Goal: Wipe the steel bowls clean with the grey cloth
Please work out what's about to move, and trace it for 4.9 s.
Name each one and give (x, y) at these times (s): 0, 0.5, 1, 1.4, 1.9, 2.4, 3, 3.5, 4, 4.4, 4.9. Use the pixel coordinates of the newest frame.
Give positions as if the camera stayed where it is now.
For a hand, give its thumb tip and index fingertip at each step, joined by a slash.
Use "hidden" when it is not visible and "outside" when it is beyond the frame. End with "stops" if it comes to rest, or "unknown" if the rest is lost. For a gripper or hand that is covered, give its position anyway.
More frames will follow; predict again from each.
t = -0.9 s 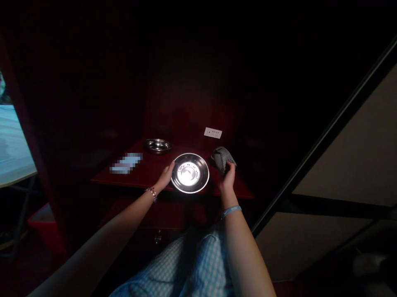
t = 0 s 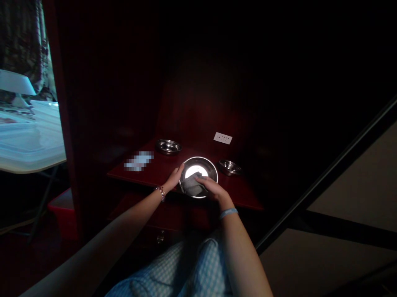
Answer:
large steel bowl: (198, 177) (198, 176) (198, 176) (198, 176) (199, 175) (197, 175) (197, 175) (199, 175) (198, 177) (196, 175) (197, 168)
grey cloth: (194, 185) (240, 173) (200, 174) (193, 181) (189, 172) (188, 184) (201, 178) (192, 173) (195, 187) (183, 183) (185, 176)
left hand: (185, 161)/(190, 168) (185, 162)/(190, 168) (185, 162)/(190, 166) (185, 162)/(190, 167) (185, 162)/(189, 167) (183, 162)/(187, 169) (184, 162)/(189, 166) (186, 163)/(190, 166) (186, 162)/(190, 166) (182, 161)/(185, 168) (174, 156)/(186, 160)
right hand: (198, 175)/(198, 174) (245, 172)/(243, 171) (199, 182)/(195, 177) (193, 179)/(191, 181) (186, 181)/(186, 169) (184, 187)/(183, 176) (202, 182)/(197, 180) (187, 180)/(189, 169) (191, 183)/(197, 185) (178, 191)/(181, 178) (188, 180)/(183, 168)

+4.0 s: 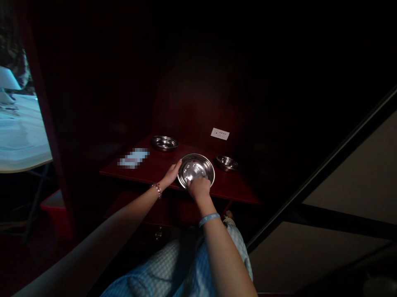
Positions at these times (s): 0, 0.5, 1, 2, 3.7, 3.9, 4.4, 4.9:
large steel bowl: (196, 172) (194, 170) (194, 163) (188, 169) (192, 173) (187, 175) stops
grey cloth: (193, 182) (181, 178) (183, 171) (209, 166) (181, 161) (199, 158) (201, 161) (182, 159)
left hand: (183, 157)/(188, 162) (179, 156)/(183, 163) (171, 151)/(184, 155) (175, 155)/(177, 158) (178, 160)/(178, 164) (180, 157)/(181, 162) (180, 158)/(181, 163) unknown
right hand: (188, 178)/(195, 180) (176, 187)/(179, 173) (186, 175)/(180, 164) (208, 164)/(208, 161) (175, 175)/(171, 165) (191, 167)/(191, 157) (189, 169)/(196, 158) (176, 175)/(173, 163)

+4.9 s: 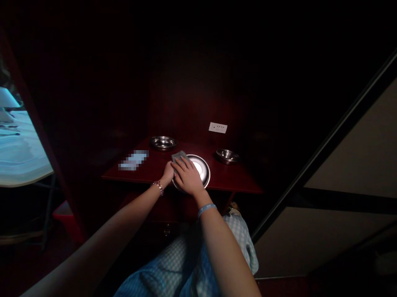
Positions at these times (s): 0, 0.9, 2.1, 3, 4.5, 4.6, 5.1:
grey cloth: (180, 158) (199, 160) (185, 165) (194, 159) (203, 159) (205, 162) (206, 163)
right hand: (175, 174)/(171, 163) (190, 167)/(196, 157) (192, 162)/(191, 154) (192, 166)/(193, 159) (196, 165)/(202, 156) (199, 165)/(206, 158) (198, 167)/(206, 160)

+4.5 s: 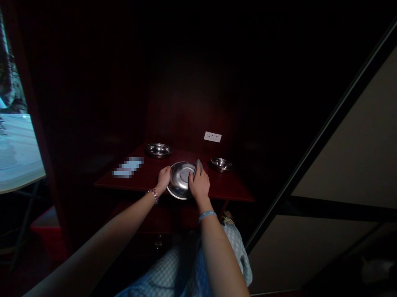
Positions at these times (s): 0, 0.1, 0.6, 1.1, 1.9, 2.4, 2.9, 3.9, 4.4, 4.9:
large steel bowl: (184, 181) (184, 180) (184, 181) (184, 181) (183, 176) (180, 171) stops
grey cloth: (198, 167) (200, 170) (201, 170) (201, 170) (200, 175) (199, 178) stops
left hand: (172, 166)/(172, 172) (171, 166)/(172, 172) (170, 166)/(172, 172) (171, 166)/(172, 172) (168, 161)/(171, 166) (161, 160)/(166, 164) (161, 160)/(165, 164) (159, 161)/(164, 164) stops

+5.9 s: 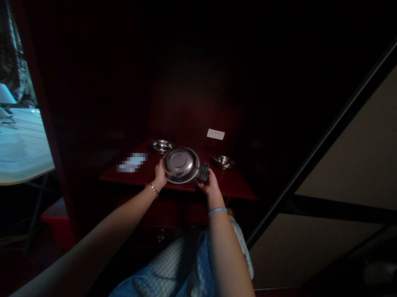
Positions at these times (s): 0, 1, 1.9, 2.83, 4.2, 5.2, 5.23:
large steel bowl: (181, 165) (182, 166) (188, 171) (184, 165) stops
grey cloth: (203, 173) (198, 172) (205, 168) (197, 169) (201, 167) (193, 169) (193, 169)
left hand: (162, 159)/(166, 159) (164, 157)/(167, 160) (173, 158)/(175, 162) (166, 160)/(169, 162) stops
right hand: (204, 168)/(202, 168) (198, 166)/(194, 168) (206, 163)/(200, 166) (196, 167)/(190, 166) (203, 165)/(196, 163) (193, 167)/(188, 164) (193, 167)/(189, 164)

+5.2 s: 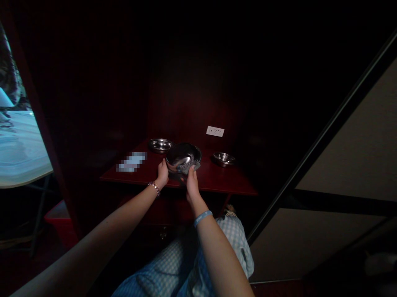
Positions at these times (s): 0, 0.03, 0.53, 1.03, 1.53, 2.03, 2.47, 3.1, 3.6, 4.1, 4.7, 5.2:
large steel bowl: (184, 162) (184, 162) (186, 165) (186, 169) (182, 165) (182, 163) (187, 161) (190, 166) (189, 167) (185, 165) (183, 164) (180, 162)
grey cloth: (193, 167) (193, 167) (207, 162) (204, 162) (201, 161) (195, 167) (199, 167) (209, 162) (206, 162) (203, 161) (198, 164) (193, 166)
left hand: (166, 156)/(170, 160) (166, 156)/(170, 160) (166, 155)/(173, 160) (174, 158)/(177, 160) (167, 157)/(171, 158) (163, 158)/(167, 158) (169, 156)/(175, 159) (173, 156)/(179, 160) (175, 158)/(176, 161) (168, 156)/(171, 160) (164, 157)/(168, 159) (163, 159)/(166, 159)
right hand: (193, 164)/(188, 162) (193, 164)/(188, 162) (208, 161)/(199, 160) unknown

